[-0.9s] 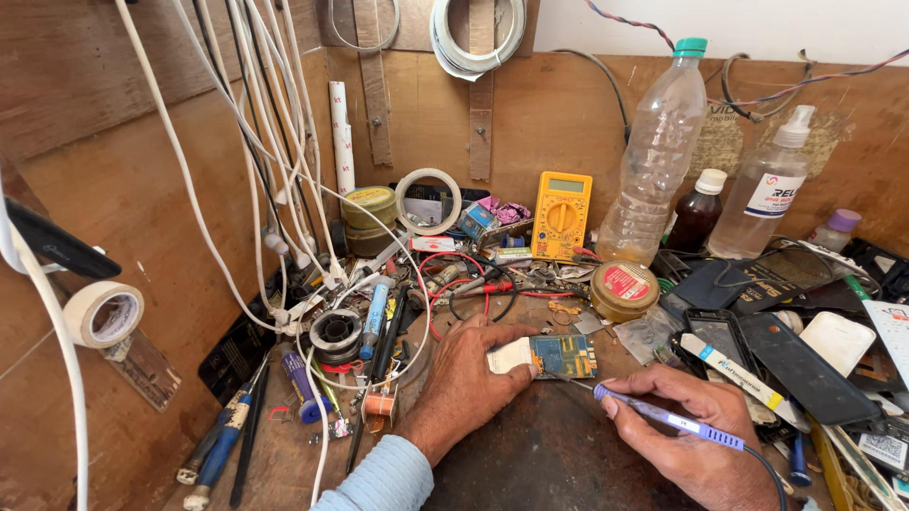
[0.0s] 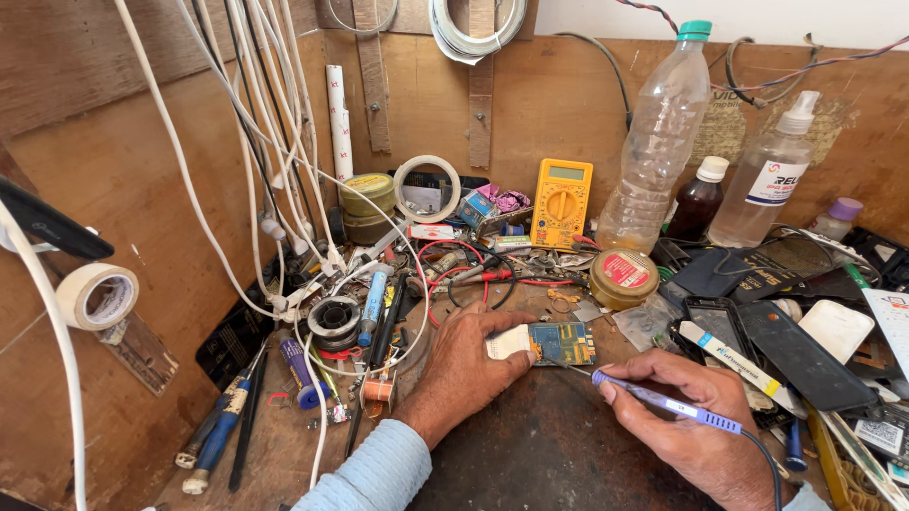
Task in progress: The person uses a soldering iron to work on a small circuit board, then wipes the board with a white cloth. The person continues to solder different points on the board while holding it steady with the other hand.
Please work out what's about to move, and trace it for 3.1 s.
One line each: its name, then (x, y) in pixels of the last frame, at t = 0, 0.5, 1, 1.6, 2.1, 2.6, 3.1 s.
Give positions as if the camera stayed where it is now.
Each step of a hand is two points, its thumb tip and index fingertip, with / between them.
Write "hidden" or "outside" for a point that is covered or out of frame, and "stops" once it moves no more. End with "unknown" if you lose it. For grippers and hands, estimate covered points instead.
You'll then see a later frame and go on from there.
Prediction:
purple soldering iron: (662, 402) (662, 401) (663, 393) (645, 367) (642, 371) stops
small blue circuit board with white end: (545, 343) (545, 345) (541, 335) (532, 323) stops
left hand: (528, 363)/(529, 320) (528, 363)/(529, 321) (524, 351)/(525, 310) (517, 340)/(517, 300) stops
right hand: (607, 395)/(610, 381) (608, 395)/(609, 380) (613, 386)/(610, 366) (596, 359)/(592, 346) (594, 366)/(591, 354) stops

